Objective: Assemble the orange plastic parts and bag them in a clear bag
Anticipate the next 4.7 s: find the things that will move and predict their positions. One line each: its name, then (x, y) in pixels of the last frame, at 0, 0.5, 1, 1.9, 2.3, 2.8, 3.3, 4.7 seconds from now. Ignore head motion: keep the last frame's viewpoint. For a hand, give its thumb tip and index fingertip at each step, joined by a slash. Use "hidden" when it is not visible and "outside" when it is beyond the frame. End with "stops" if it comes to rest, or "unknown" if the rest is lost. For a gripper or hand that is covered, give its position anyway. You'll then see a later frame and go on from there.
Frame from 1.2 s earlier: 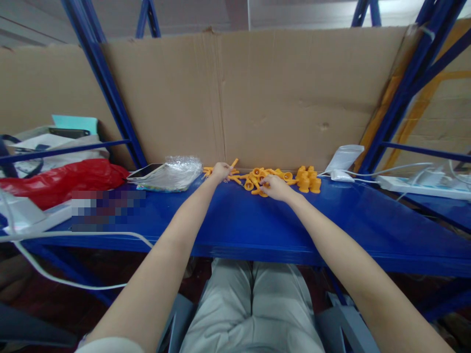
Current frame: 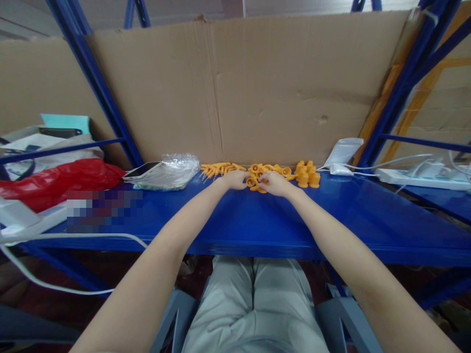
orange plastic corkscrew sleeve: (250, 181) (252, 167) (259, 169) (258, 168) (259, 168) (258, 167) (258, 164) (267, 165)
left hand: (243, 182)/(250, 179) (248, 170)/(251, 166) (248, 170)/(254, 167) (240, 169)/(242, 165) (238, 169)/(242, 162) (236, 168)/(240, 161) stops
right hand: (259, 183)/(256, 184) (258, 182)/(255, 182) (252, 171)/(254, 164) (259, 173)/(260, 167) (260, 173)/(260, 166) (259, 172)/(260, 166) (261, 168)/(260, 160) (273, 169)/(266, 162)

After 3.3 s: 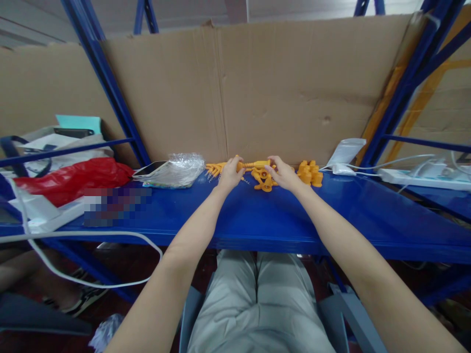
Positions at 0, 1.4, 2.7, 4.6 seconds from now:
orange plastic corkscrew sleeve: (262, 164) (271, 165) (283, 171) hidden
right hand: (265, 167)/(264, 160) (276, 168)/(269, 161) (281, 173)/(274, 162) unknown

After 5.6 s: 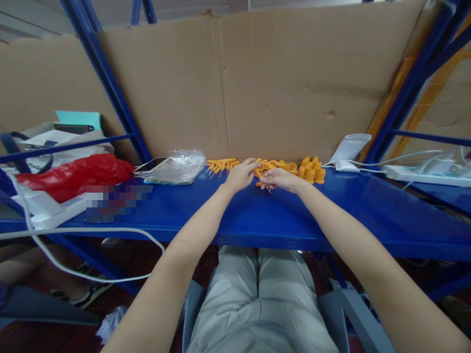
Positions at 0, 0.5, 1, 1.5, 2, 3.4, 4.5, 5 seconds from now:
orange T-handle corkscrew: (258, 166) (269, 159) (269, 156) (264, 154) (241, 162) (243, 165) hidden hidden
left hand: (251, 171)/(261, 163) (270, 180)/(268, 179) (267, 179)/(268, 179) (257, 168)/(256, 168) (243, 171)/(243, 170) (245, 168)/(241, 167) (252, 175)/(259, 165) (254, 171)/(259, 159)
right hand: (255, 179)/(261, 182) (264, 167)/(268, 169) (265, 167)/(268, 168) (264, 165)/(262, 163) (261, 180)/(258, 177) (265, 187)/(260, 184) (268, 175)/(260, 172) (275, 169)/(270, 163)

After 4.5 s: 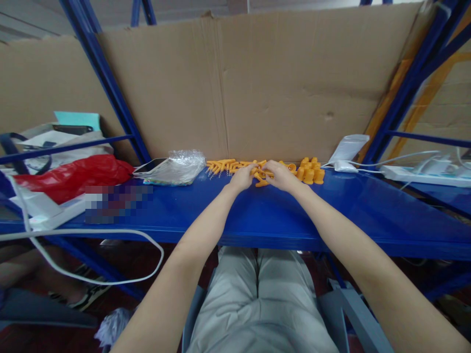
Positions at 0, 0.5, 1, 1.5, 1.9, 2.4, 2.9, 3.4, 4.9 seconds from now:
orange T-handle corkscrew: (255, 168) (255, 164) (255, 167) (253, 164) (252, 167) (251, 159) (255, 156) (255, 156) (255, 168)
left hand: (251, 175)/(258, 166) (253, 172)/(258, 160) (254, 175)/(258, 166) (253, 171)/(256, 165) (252, 172)/(253, 167) (249, 165)/(256, 156) (251, 163)/(259, 152) (252, 163)/(259, 148) (256, 171)/(259, 162)
right hand: (267, 175)/(259, 172) (275, 170)/(269, 163) (275, 168)/(271, 167) (268, 172)/(265, 168) (267, 170)/(265, 168) (265, 170)/(263, 164) (264, 173)/(261, 166) (265, 173)/(263, 167) (273, 171)/(272, 168)

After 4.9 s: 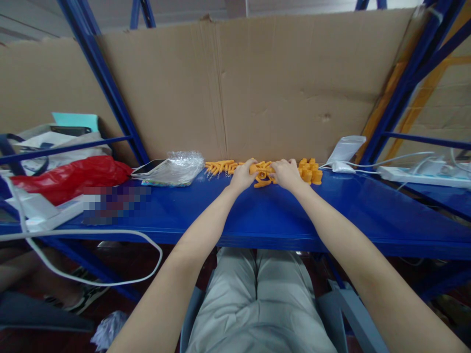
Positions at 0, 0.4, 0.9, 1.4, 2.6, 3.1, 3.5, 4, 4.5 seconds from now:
orange plastic corkscrew sleeve: (270, 169) (272, 168) (270, 168) (272, 167) (283, 165) (297, 168) (301, 168) stops
right hand: (271, 172)/(270, 169) (275, 171)/(271, 167) (270, 172)/(267, 168) (273, 171)/(271, 165) (279, 167)/(280, 163) (291, 174)/(292, 170) (296, 177)/(297, 173) stops

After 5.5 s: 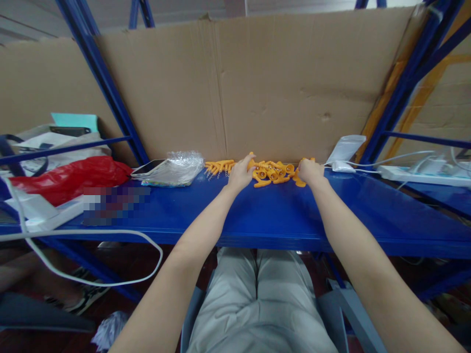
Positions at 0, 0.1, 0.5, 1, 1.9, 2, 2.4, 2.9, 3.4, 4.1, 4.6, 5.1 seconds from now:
orange T-handle corkscrew: (252, 161) (252, 162) (259, 166) (265, 160) (269, 160) (266, 158) (256, 159) (234, 166) stops
orange corkscrew with sleeve: (263, 181) (263, 181) (263, 181) (263, 181) (263, 181) (263, 181) (263, 181) (262, 183) (261, 186) (261, 188) (259, 181) (268, 167)
left hand: (252, 167)/(256, 156) (252, 168)/(257, 157) (256, 171)/(263, 162) (262, 170)/(264, 156) (271, 181)/(273, 180) (270, 179)/(270, 180) (264, 173)/(262, 173) (238, 176)/(240, 175) (239, 174)/(236, 172) (243, 176)/(246, 170) (242, 177)/(248, 171) (252, 174)/(254, 162)
right hand: (302, 170)/(300, 168) (300, 169)/(297, 167) (266, 170)/(274, 179) (264, 169)/(277, 175) (264, 164)/(272, 175) (266, 166)/(271, 174) (267, 167)/(267, 171) (262, 187)/(256, 182) (258, 192)/(254, 183) (256, 192)/(256, 187) (257, 185)/(254, 183) (260, 163)/(264, 167)

